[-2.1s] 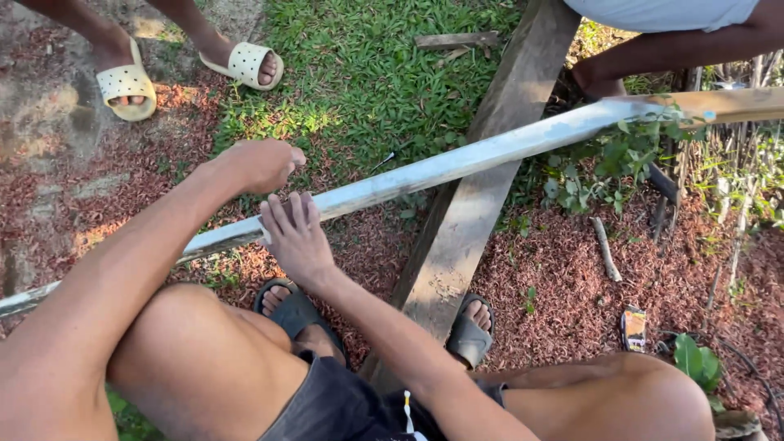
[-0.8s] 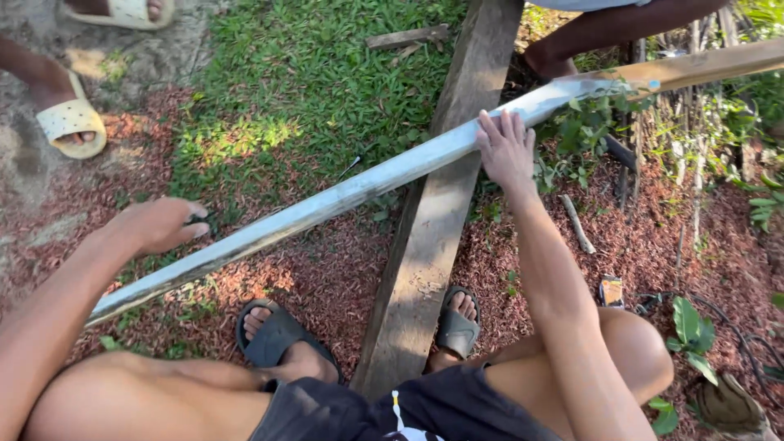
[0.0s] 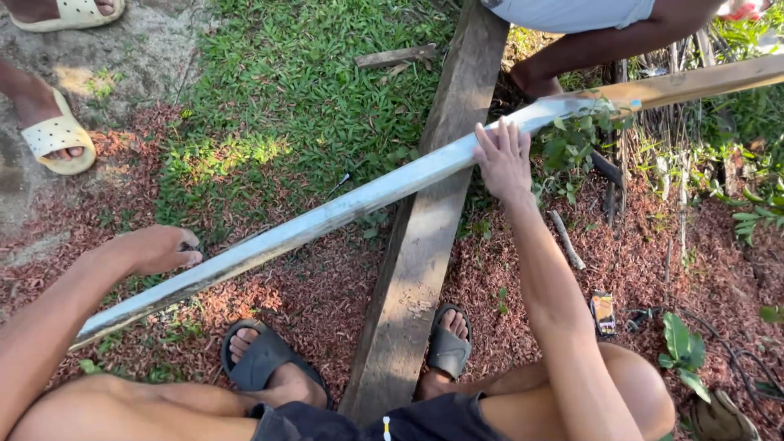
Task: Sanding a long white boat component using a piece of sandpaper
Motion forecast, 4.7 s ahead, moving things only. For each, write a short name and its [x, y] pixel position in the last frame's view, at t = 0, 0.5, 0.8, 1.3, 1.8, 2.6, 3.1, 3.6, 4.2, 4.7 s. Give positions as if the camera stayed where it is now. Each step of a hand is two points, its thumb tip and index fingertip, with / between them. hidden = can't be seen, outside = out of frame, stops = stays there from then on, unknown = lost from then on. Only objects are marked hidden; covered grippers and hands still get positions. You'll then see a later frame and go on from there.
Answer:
small purple piece of sandpaper: [483, 149] [271, 255] [469, 150] [240, 264] [462, 156] [360, 209] [285, 247] [247, 270] [201, 296] [238, 274]
left hand: [202, 258]/[199, 247] [253, 236]/[248, 235] [211, 251]/[208, 245] [240, 217]/[239, 222] [197, 240]/[190, 245] [203, 246]/[186, 251] [209, 247]/[197, 244] [187, 258]/[173, 257] [256, 230]/[243, 231] [151, 282]/[142, 281]
right hand: [474, 150]/[474, 125] [277, 284]/[266, 242] [460, 152]/[462, 138] [239, 298]/[232, 247] [441, 162]/[451, 134] [404, 192]/[410, 167] [274, 277]/[277, 234] [460, 155]/[464, 132] [211, 311]/[197, 276] [438, 188]/[446, 153]

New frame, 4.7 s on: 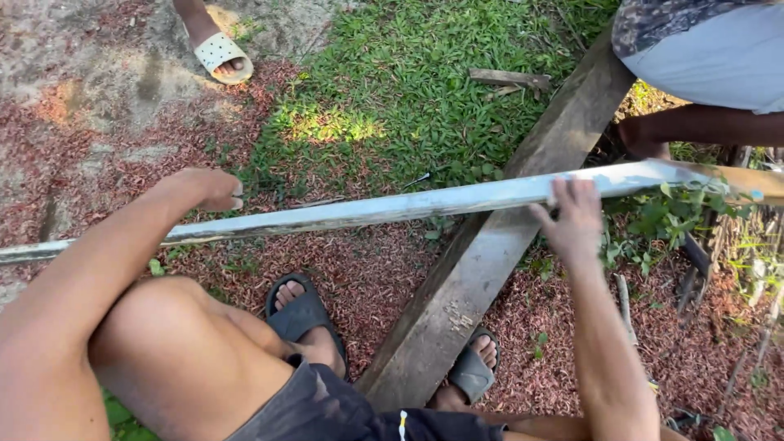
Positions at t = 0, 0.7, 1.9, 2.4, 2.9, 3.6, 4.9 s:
small purple piece of sandpaper: [315, 227] [363, 216] [356, 216] [259, 235] [329, 228] [372, 226] [210, 242]
left hand: [238, 208]/[230, 204] [303, 196]/[287, 189] [408, 227]/[381, 184] [252, 240]/[264, 210] [337, 230]/[339, 213] [375, 233]/[385, 214] [247, 239]/[230, 206]
right hand: [524, 211]/[545, 180] [368, 226]/[356, 207] [380, 233]/[365, 212] [462, 159]/[486, 186] [453, 158]/[472, 182] [447, 165]/[465, 194] [452, 157]/[478, 189]

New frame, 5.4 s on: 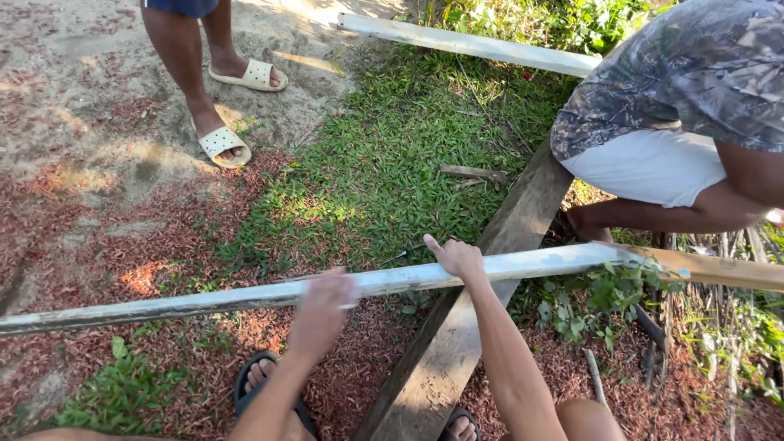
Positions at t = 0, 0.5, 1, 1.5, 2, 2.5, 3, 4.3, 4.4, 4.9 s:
small purple piece of sandpaper: [343, 294] [282, 300] [247, 300] [163, 304] [145, 311] [281, 296] [319, 283] [210, 295] [193, 295] [386, 279]
left hand: [344, 304]/[354, 286] [301, 306]/[307, 292] [247, 314]/[274, 294] [136, 321]/[173, 294] [148, 336]/[141, 281] [279, 307]/[281, 264] [321, 302]/[327, 260] [234, 310]/[231, 277] [209, 315]/[200, 266] [398, 299]/[396, 253]

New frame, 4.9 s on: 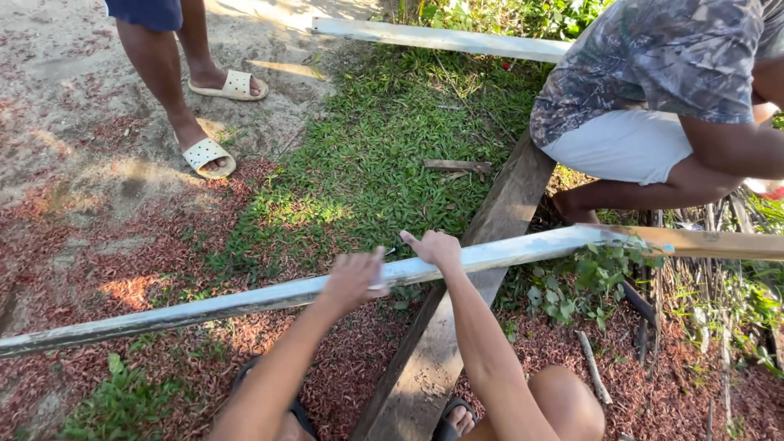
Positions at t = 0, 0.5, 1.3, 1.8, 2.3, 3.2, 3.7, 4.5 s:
small purple piece of sandpaper: [374, 277] [176, 311] [401, 282] [165, 310] [399, 266] [68, 268] [41, 337] [30, 342]
left hand: [387, 295]/[381, 250] [213, 324]/[208, 283] [406, 302]/[402, 256] [181, 348]/[170, 286] [397, 302]/[398, 245] [109, 291]/[70, 265] [51, 339]/[48, 317] [39, 345]/[41, 335]
right hand: [402, 232]/[428, 246] [405, 240]/[428, 246] [416, 249]/[427, 252] [401, 252]/[422, 253] [406, 251]/[421, 253] [367, 258]/[392, 271] stops

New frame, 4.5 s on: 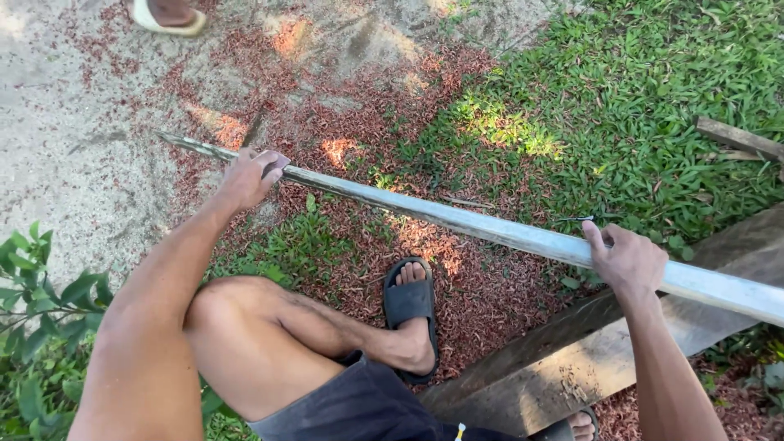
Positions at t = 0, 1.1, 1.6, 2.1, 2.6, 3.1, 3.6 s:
small purple piece of sandpaper: [274, 164] [269, 170] [318, 181] [352, 196] [356, 192] [657, 156] [682, 256]
left hand: [279, 170]/[280, 161] [285, 151]/[260, 173] [332, 163]/[308, 179] [360, 178]/[338, 194] [362, 177]/[339, 190] [669, 161]/[647, 146] [487, 220]/[494, 210]
right hand: [586, 222]/[603, 244] [588, 222]/[600, 241] [587, 221]/[601, 241] [590, 222]/[603, 241] [594, 223]/[607, 246] [664, 180]/[680, 150] [682, 261]/[699, 244]

